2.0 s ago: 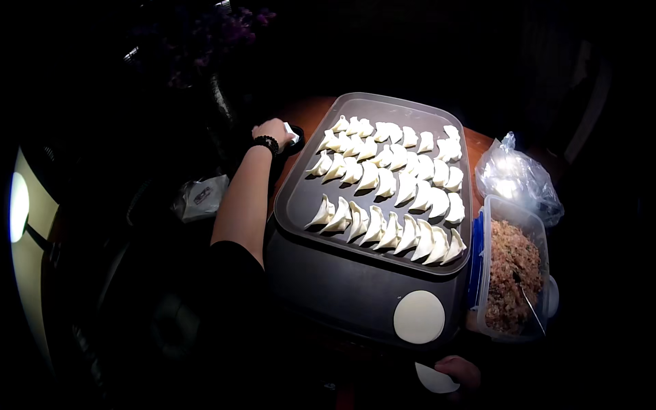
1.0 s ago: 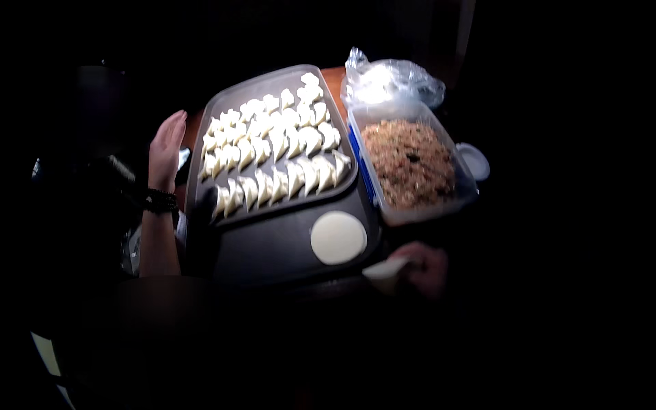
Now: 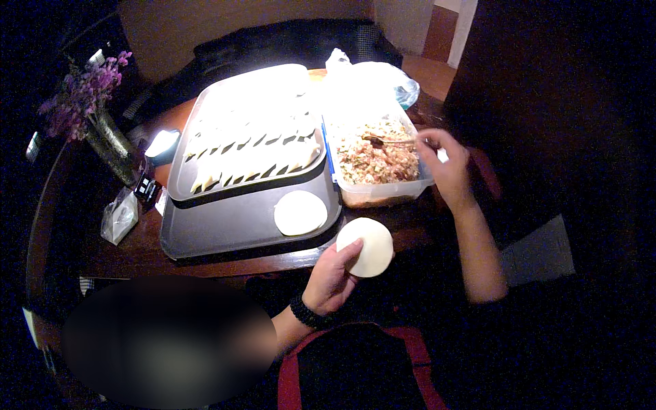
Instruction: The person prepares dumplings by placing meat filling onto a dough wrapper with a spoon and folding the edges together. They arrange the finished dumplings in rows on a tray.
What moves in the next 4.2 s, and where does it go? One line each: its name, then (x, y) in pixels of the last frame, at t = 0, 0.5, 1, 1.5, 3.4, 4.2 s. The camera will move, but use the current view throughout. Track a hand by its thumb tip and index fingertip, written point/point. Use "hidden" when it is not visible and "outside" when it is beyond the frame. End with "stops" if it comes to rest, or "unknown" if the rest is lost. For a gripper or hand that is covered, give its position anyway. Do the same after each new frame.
round dumpling wrapper: (365, 247) (372, 242) (367, 236) (365, 240) (339, 228) (336, 227)
metal spoon: (402, 141) (400, 135) (385, 174) (386, 164) (391, 217) (371, 256)
left hand: (361, 241)/(368, 231) (367, 245)/(373, 225) (367, 261)/(369, 227) (347, 230)/(363, 222) (306, 222)/(337, 208) (303, 224)/(333, 207)
right hand: (419, 144)/(420, 136) (408, 138)/(406, 132) (388, 175)/(389, 171) (396, 158)/(397, 162) (410, 246)/(404, 236) (392, 273)/(388, 266)

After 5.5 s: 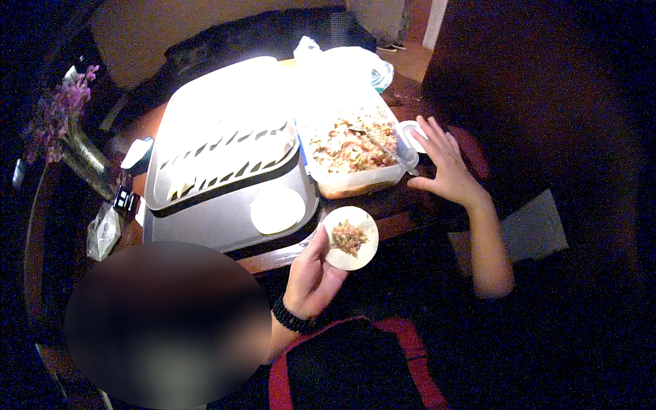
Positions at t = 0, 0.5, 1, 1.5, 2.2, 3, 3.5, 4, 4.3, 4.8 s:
round dumpling wrapper: (348, 238) (361, 235) (381, 234) (385, 237) (373, 232) (373, 239) (361, 231) (358, 235) (355, 232) (359, 244)
left hand: (317, 224)/(346, 217) (344, 227)/(356, 217) (359, 220)/(383, 216) (360, 220)/(387, 217) (344, 215)/(372, 210) (350, 226)/(376, 213) (326, 217)/(360, 207) (328, 220)/(357, 210) (323, 219)/(354, 209) (337, 227)/(360, 222)
right hand: (407, 184)/(409, 134) (411, 160)/(409, 148) (436, 192)/(439, 171) (420, 249)/(409, 219) (390, 134)/(383, 118) (368, 253)/(369, 215) (402, 273)/(391, 239) (393, 250)/(389, 222) (390, 261)/(381, 233) (381, 276)/(385, 271)

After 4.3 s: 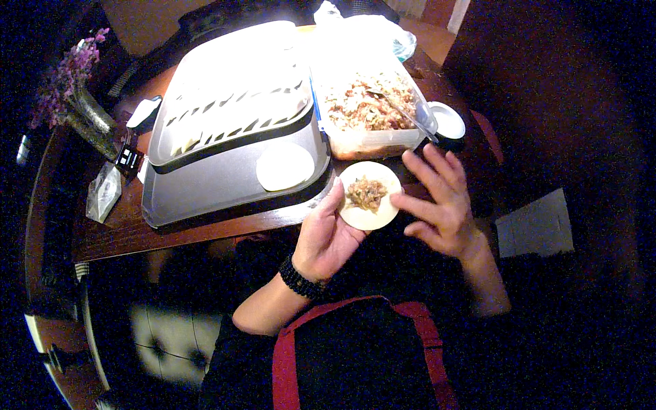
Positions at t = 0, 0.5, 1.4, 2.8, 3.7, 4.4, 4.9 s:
round dumpling wrapper: (369, 195) (373, 208) (381, 211) (377, 219) (362, 203) (354, 198) (350, 197)
left hand: (335, 178)/(369, 170) (350, 188)/(375, 185) (370, 208)/(384, 191) (366, 226)/(377, 194) (356, 204)/(361, 193) (357, 203)/(353, 179) (356, 201)/(357, 183)
right hand: (405, 228)/(397, 197) (394, 244)/(399, 239) (395, 205)/(402, 203) (398, 209)/(378, 203) (381, 226)/(386, 178) (373, 226)/(395, 217) (372, 218)/(388, 222)

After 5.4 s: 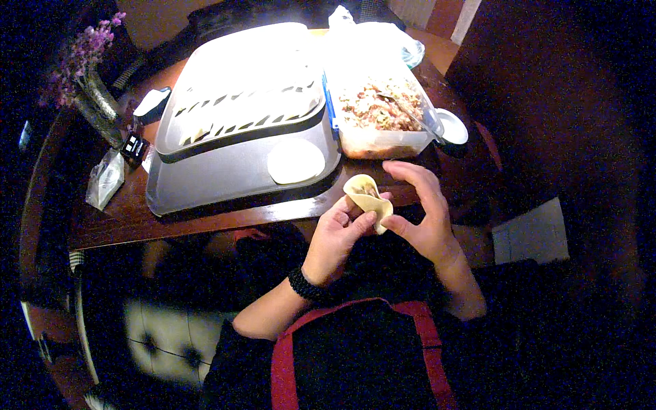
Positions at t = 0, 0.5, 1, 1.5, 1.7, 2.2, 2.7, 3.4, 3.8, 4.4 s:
round dumpling wrapper: (370, 201) (375, 207) (369, 210) (382, 215) (384, 222) (379, 222) (380, 217) (373, 219) (379, 226) (365, 214)
left hand: (376, 212)/(380, 191) (378, 218)/(382, 201) (380, 221)/(379, 205) (384, 229)/(387, 205) (388, 232)/(392, 209) (384, 226)/(386, 209) (385, 225)/(388, 209) (384, 228)/(382, 212) (383, 229)/(383, 212) (381, 218)/(378, 199)
right hand: (379, 218)/(393, 176) (378, 212)/(374, 186) (382, 203)/(375, 192) (373, 234)/(368, 177) (377, 225)/(373, 209) (379, 214)/(372, 204) (374, 219)/(371, 199) (368, 221)/(365, 209) (372, 224)/(365, 212) (370, 208)/(359, 195)

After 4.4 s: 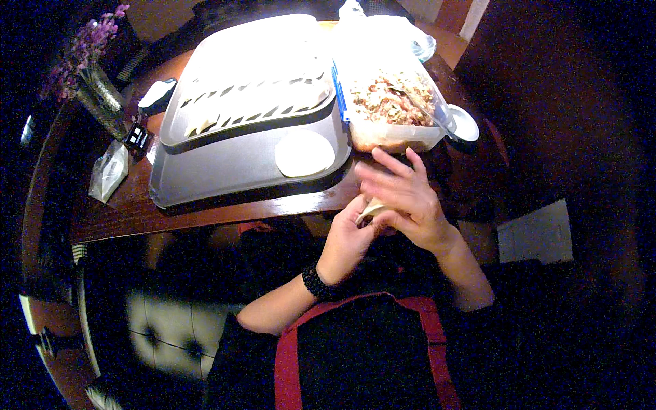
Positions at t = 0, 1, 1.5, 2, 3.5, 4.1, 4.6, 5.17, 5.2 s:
round dumpling wrapper: (373, 210) (381, 215) (380, 209) (372, 196) (193, 119) (194, 117) (202, 118) (183, 126) (183, 126)
left hand: (389, 215)/(386, 195) (370, 200)/(388, 195) (374, 203)/(388, 190) (344, 186)/(372, 173) (195, 116)/(185, 117) (195, 110)/(185, 114) (206, 111)/(196, 116) (225, 103)/(224, 107) (235, 109)/(236, 111)
right hand: (379, 205)/(367, 191) (391, 205)/(375, 181) (401, 195)/(375, 176) (415, 181)/(383, 156) (379, 182)/(375, 183) (379, 181)/(376, 181) (377, 182)/(374, 181) (315, 171)/(318, 162) (304, 168)/(310, 158)

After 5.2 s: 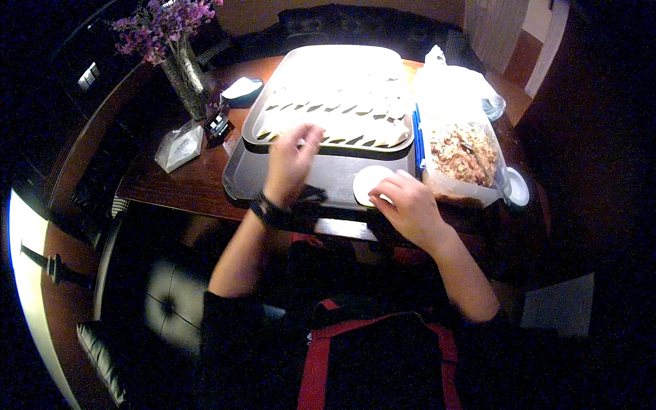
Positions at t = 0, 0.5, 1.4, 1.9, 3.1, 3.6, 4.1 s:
metal spoon: (486, 174) (486, 174) (486, 174) (485, 151) (469, 173) (474, 206) (473, 168)
round dumpling wrapper: (372, 183) (370, 180) (381, 203) (426, 232) (425, 211) stops
left hand: (321, 132)/(321, 135) (344, 186)/(351, 189) (370, 192)/(387, 182) (419, 226)/(426, 217) (404, 199)/(423, 196) (395, 190)/(422, 188) (399, 195)/(425, 194)
right hand: (372, 203)/(378, 195) (360, 196)/(371, 191) (495, 195)/(512, 175) (488, 143)/(488, 140) (487, 161)/(479, 169) (497, 224)/(495, 216) (485, 166)/(483, 169)

